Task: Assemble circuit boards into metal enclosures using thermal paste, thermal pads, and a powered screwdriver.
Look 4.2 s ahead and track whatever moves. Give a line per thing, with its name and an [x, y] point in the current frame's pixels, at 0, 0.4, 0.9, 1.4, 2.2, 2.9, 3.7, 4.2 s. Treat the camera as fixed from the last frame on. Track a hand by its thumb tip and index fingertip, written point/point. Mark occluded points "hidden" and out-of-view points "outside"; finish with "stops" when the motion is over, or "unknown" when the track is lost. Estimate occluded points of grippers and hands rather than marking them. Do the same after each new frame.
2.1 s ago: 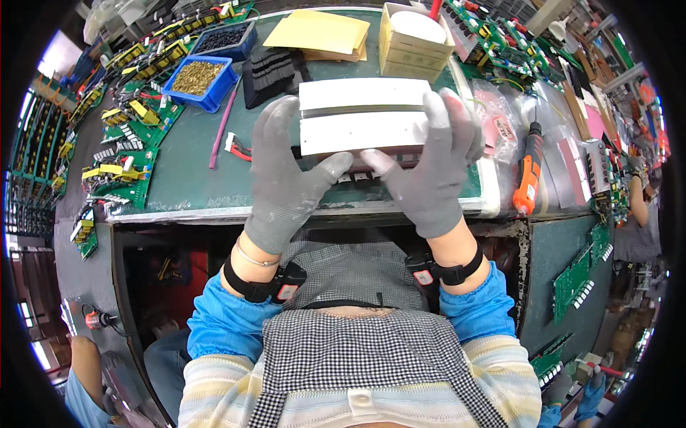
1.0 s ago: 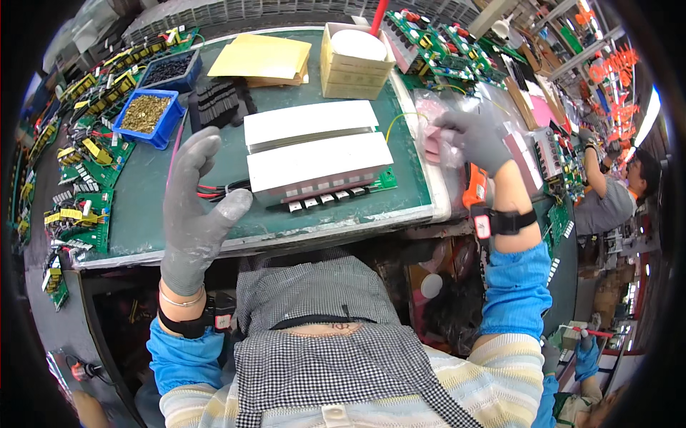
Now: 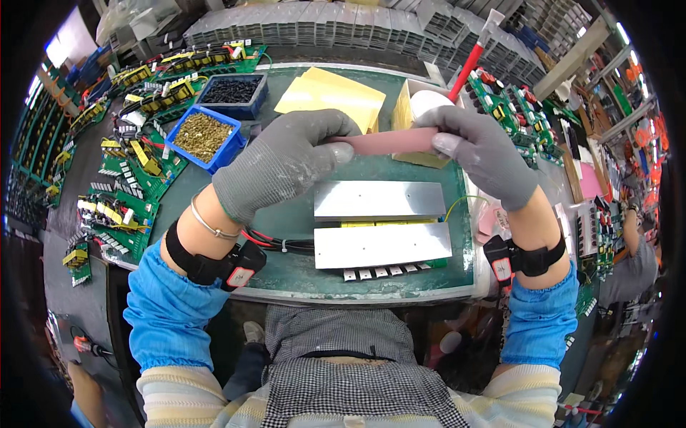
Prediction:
pink thermal pad strip: [388, 141] [391, 173] hidden hidden hidden hidden hidden hidden
yellow insulating sheet: [329, 98] [329, 98] [329, 98] [329, 98] [329, 98] [329, 98] [352, 105] [346, 85]
left hand: [349, 156]/[351, 149] [345, 171]/[357, 165] [331, 184]/[354, 179] [338, 195]/[341, 171] [351, 205]/[347, 179] [326, 208]/[323, 180] [314, 135]/[348, 78] [330, 114]/[330, 44]
right hand: [439, 140]/[426, 130] [426, 167]/[423, 166] [424, 180]/[422, 179] [430, 213]/[416, 152] [416, 214]/[403, 156] [426, 218]/[416, 167] [431, 224]/[424, 181] [438, 225]/[435, 188]

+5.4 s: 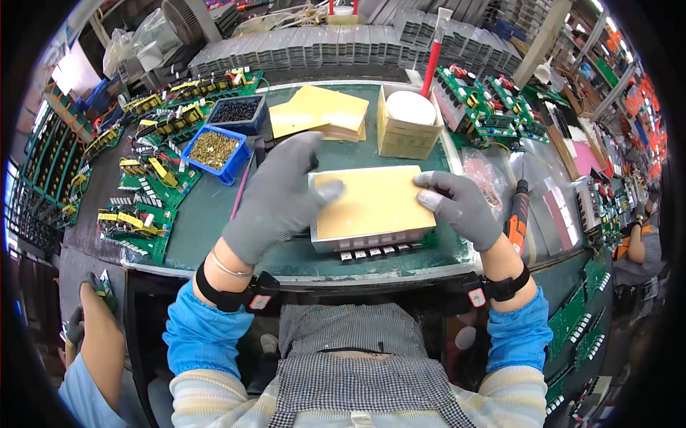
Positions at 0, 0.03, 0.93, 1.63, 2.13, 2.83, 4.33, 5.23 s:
handful of small black screws: hidden hidden hidden hidden hidden [281, 119] [281, 171] [297, 183]
left hand: [346, 196]/[322, 141] [331, 182]/[302, 139] [325, 196]/[313, 172] [283, 124]/[278, 113] [250, 114]/[247, 112] [273, 102]/[292, 106] [275, 164]/[285, 150] [285, 174]/[302, 158]
right hand: [423, 197]/[418, 183] [423, 196]/[419, 184] [427, 194]/[422, 185] [459, 181]/[453, 156] [453, 208]/[448, 182] [407, 179]/[396, 137] [358, 166]/[349, 147] [352, 171]/[343, 144]

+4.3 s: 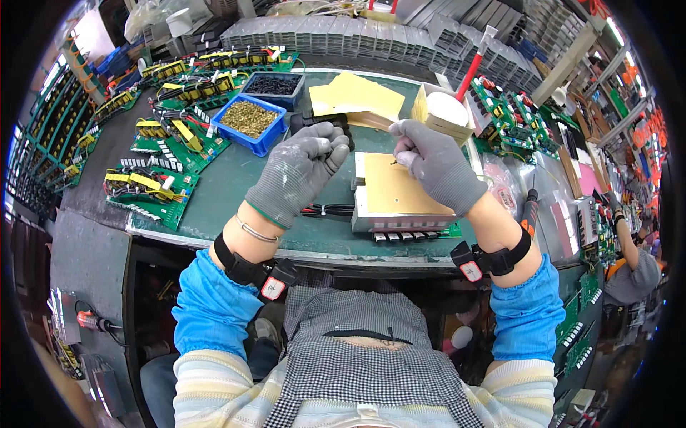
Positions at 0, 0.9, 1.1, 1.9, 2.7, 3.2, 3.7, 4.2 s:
handful of small black screws: [325, 147] [343, 160] [351, 168] [331, 153] [334, 153] [364, 154] [381, 163] [371, 169]
small black screw: hidden hidden hidden hidden hidden hidden [386, 155] [407, 154]
left hand: [321, 139]/[332, 127] [333, 150]/[349, 137] [348, 154]/[360, 141] [321, 147]/[331, 132] [325, 137]/[340, 134] [354, 141]/[374, 149] [379, 149]/[393, 170] [364, 159]/[390, 139]
right hand: [401, 153]/[395, 134] [397, 156]/[393, 130] [392, 147]/[384, 116] [438, 159]/[437, 148] [429, 160]/[427, 151] [400, 162]/[395, 138] [392, 160]/[389, 130] [418, 155]/[416, 122]

